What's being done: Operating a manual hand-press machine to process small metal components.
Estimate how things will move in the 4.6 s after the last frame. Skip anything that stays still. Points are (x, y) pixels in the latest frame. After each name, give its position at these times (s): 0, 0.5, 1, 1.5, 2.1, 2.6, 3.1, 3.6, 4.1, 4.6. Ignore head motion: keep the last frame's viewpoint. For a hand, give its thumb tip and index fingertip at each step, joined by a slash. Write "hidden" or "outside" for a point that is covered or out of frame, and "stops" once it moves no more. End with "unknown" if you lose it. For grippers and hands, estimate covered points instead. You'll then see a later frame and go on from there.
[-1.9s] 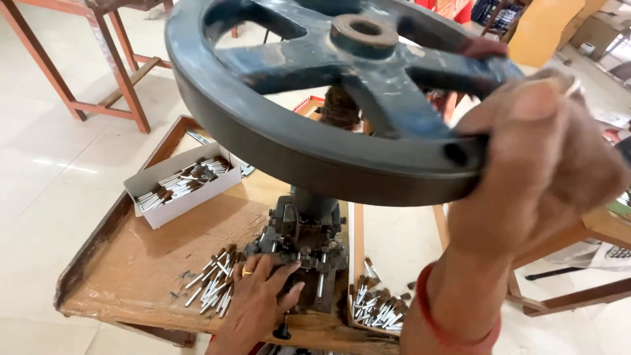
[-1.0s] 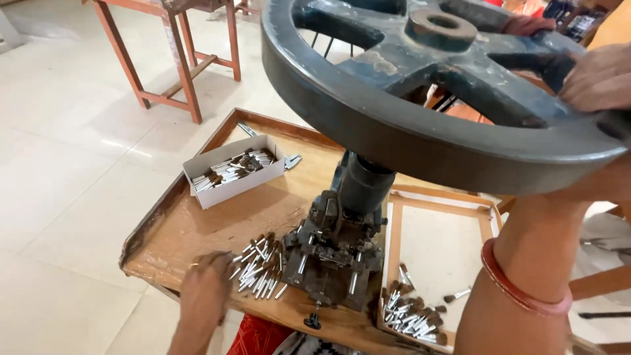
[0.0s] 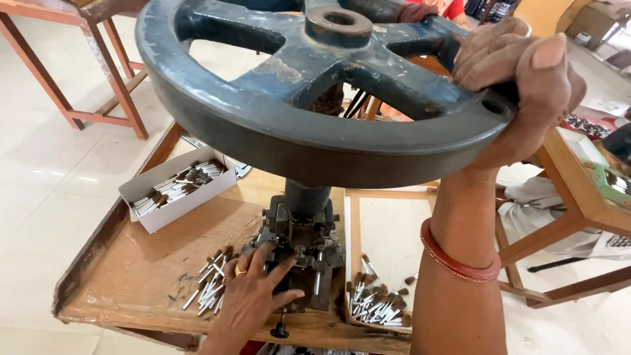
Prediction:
blue spoked press flywheel: (337, 55) (298, 73) (355, 54) (337, 56) (329, 57) (334, 61) (325, 67) (332, 51) (331, 62) (333, 53)
small metal-ferrule brush: hidden hidden hidden hidden hidden hidden hidden hidden (280, 266) (299, 258)
left hand: (300, 294)/(291, 256) (299, 280)/(292, 270) (348, 298)/(356, 283) (209, 281)/(217, 257) (290, 268)/(285, 258) (299, 297)/(290, 260) (297, 279)/(292, 264) (224, 263)/(220, 266) (272, 274)/(269, 268) (301, 293)/(289, 256)
right hand: (554, 78)/(492, 71) (227, 94)/(281, 147) (504, 73)/(476, 80) (494, 78)/(460, 86) (548, 67)/(480, 79) (534, 81)/(471, 110) (485, 120)/(437, 136) (507, 79)/(455, 95) (535, 80)/(475, 83) (557, 67)/(485, 89)

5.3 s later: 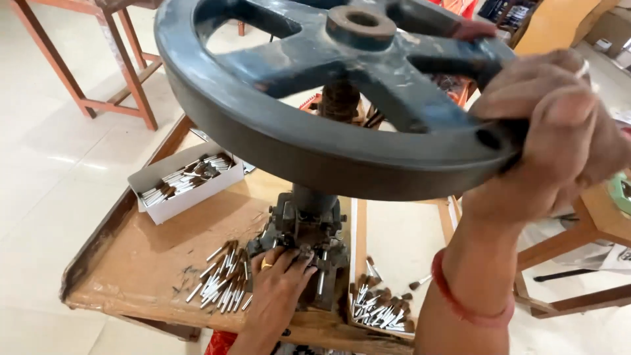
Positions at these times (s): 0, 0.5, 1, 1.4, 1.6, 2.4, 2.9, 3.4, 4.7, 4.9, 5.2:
blue spoked press flywheel: (359, 59) (353, 57) (343, 60) (345, 57) (349, 57) (339, 64) (350, 61) (349, 58) (360, 67) (344, 68) (343, 59)
small metal-ferrule brush: hidden hidden (296, 261) (306, 257) (307, 262) (314, 262) hidden hidden hidden hidden hidden
small metal-ferrule brush: hidden hidden hidden hidden hidden hidden hidden (214, 259) (309, 262) stops
left hand: (311, 277)/(308, 258) (229, 259)/(225, 259) (290, 271)/(285, 266) (311, 289)/(294, 252) (309, 299)/(299, 260) (317, 282)/(323, 269) (201, 282)/(201, 278) (210, 275)/(204, 272) (309, 291)/(301, 261) (304, 283)/(303, 264) (314, 279)/(314, 264)
right hand: (557, 111)/(483, 129) (550, 80)/(493, 93) (567, 90)/(498, 100) (564, 75)/(488, 98) (568, 80)/(493, 104) (566, 71)/(486, 96) (502, 106)/(474, 109) (566, 83)/(492, 105) (501, 111)/(445, 144) (262, 110)/(307, 157) (554, 95)/(500, 136)

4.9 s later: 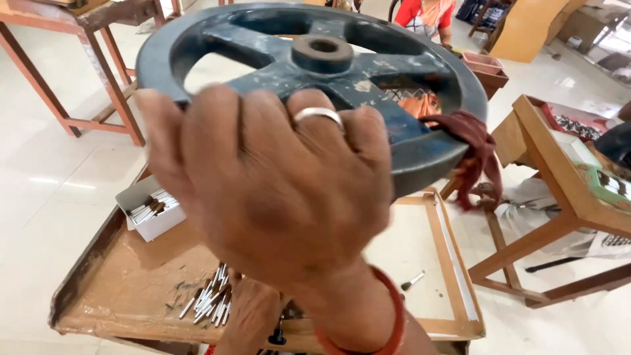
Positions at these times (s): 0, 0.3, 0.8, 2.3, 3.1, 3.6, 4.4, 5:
blue spoked press flywheel: (318, 77) (320, 67) (332, 57) (333, 81) (327, 67) (329, 62) (325, 73) (313, 75)
small metal-ferrule brush: hidden hidden hidden hidden hidden (240, 273) (292, 268) hidden
left hand: (289, 288)/(288, 269) (299, 283)/(298, 268) (198, 309)/(193, 302) (289, 293)/(288, 263) (190, 310)/(184, 308) (223, 288)/(223, 275) (292, 304)/(283, 263) (292, 292)/(291, 265)
right hand: (238, 118)/(285, 163) (512, 101)/(468, 140) (452, 107)/(450, 105) (232, 117)/(288, 169) (443, 108)/(448, 98) (528, 98)/(461, 116) (523, 113)/(456, 119) (238, 130)/(288, 163)

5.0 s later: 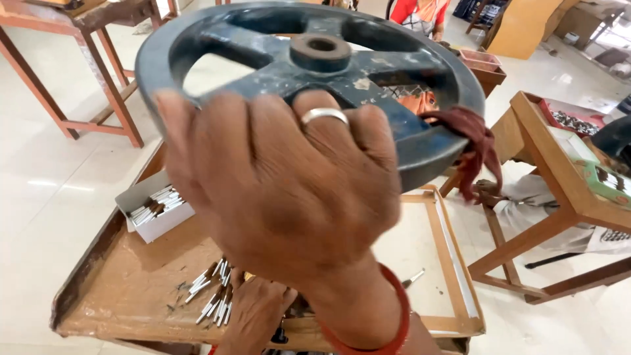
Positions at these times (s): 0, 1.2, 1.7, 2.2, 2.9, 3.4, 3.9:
blue spoked press flywheel: (317, 75) (331, 71) (338, 70) (342, 67) (322, 68) (325, 72) (335, 71)
small metal-ferrule brush: hidden (229, 265) (287, 258) (295, 265) (298, 262) hidden hidden
left hand: (295, 289)/(294, 263) (225, 279)/(220, 274) (295, 281)/(278, 257) (299, 303)/(288, 266) (303, 282)/(302, 264) (199, 281)/(198, 279) (264, 279)/(260, 270)
right hand: (247, 126)/(293, 159) (518, 108)/(458, 126) (508, 109)/(435, 129) (528, 109)/(447, 132) (500, 107)/(439, 137) (476, 127)/(451, 128) (520, 95)/(466, 108)

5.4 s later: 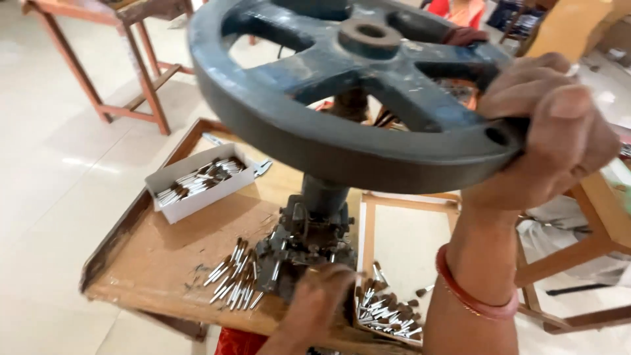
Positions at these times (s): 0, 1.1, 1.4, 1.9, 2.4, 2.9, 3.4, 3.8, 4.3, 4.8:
blue spoked press flywheel: (367, 65) (377, 58) (378, 64) (383, 64) (369, 71) (378, 62) (377, 65) (381, 66) (375, 78) (382, 63)
small metal-ferrule brush: hidden (309, 253) (314, 254) (318, 260) (331, 264) (374, 248) stops
small metal-ferrule brush: hidden hidden hidden hidden hidden hidden (306, 257) (317, 256) (336, 265) (354, 274)
left hand: (339, 280)/(354, 269) (309, 261)/(300, 255) (314, 286)/(305, 248) (317, 280)/(310, 257) (327, 281)/(338, 266) (214, 280)/(211, 278) (305, 265)/(299, 262) (317, 296)/(309, 256) (316, 281)/(312, 266) (334, 284)/(350, 273)
right hand: (559, 104)/(492, 120) (560, 101)/(477, 125) (556, 106)/(475, 127) (427, 105)/(405, 150) (564, 105)/(499, 122) (525, 109)/(500, 114) (549, 111)/(482, 129) (554, 108)/(474, 132) (334, 107)/(348, 140) (581, 102)/(504, 125)

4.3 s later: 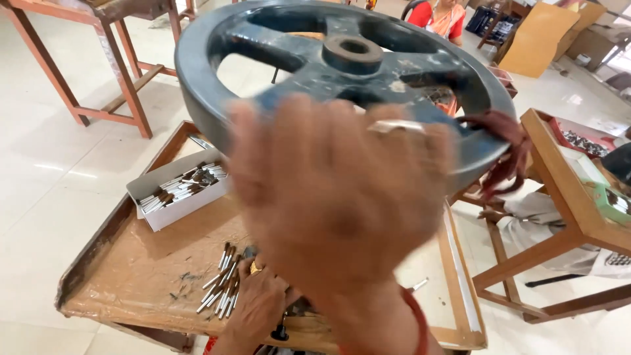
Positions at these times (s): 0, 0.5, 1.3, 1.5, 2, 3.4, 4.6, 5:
blue spoked press flywheel: (349, 77) (358, 59) (356, 67) (358, 67) (357, 66) (364, 80) (357, 72) (342, 76)
small metal-ferrule brush: (321, 266) (340, 273) hidden hidden hidden hidden hidden hidden
small metal-ferrule brush: hidden hidden hidden hidden hidden (289, 268) (301, 257) hidden
left hand: (301, 283)/(296, 268) (320, 285)/(336, 273) (214, 280)/(202, 262) (215, 282)/(205, 263) (218, 282)/(213, 267) (286, 277)/(281, 272) (306, 278)/(296, 262) (309, 297)/(302, 293)
right hand: (304, 112)/(323, 146) (567, 99)/(487, 123) (550, 104)/(476, 133) (543, 114)/(476, 134) (535, 89)/(485, 123) (521, 107)/(466, 141) (466, 132)/(435, 170) (468, 139)/(429, 142)

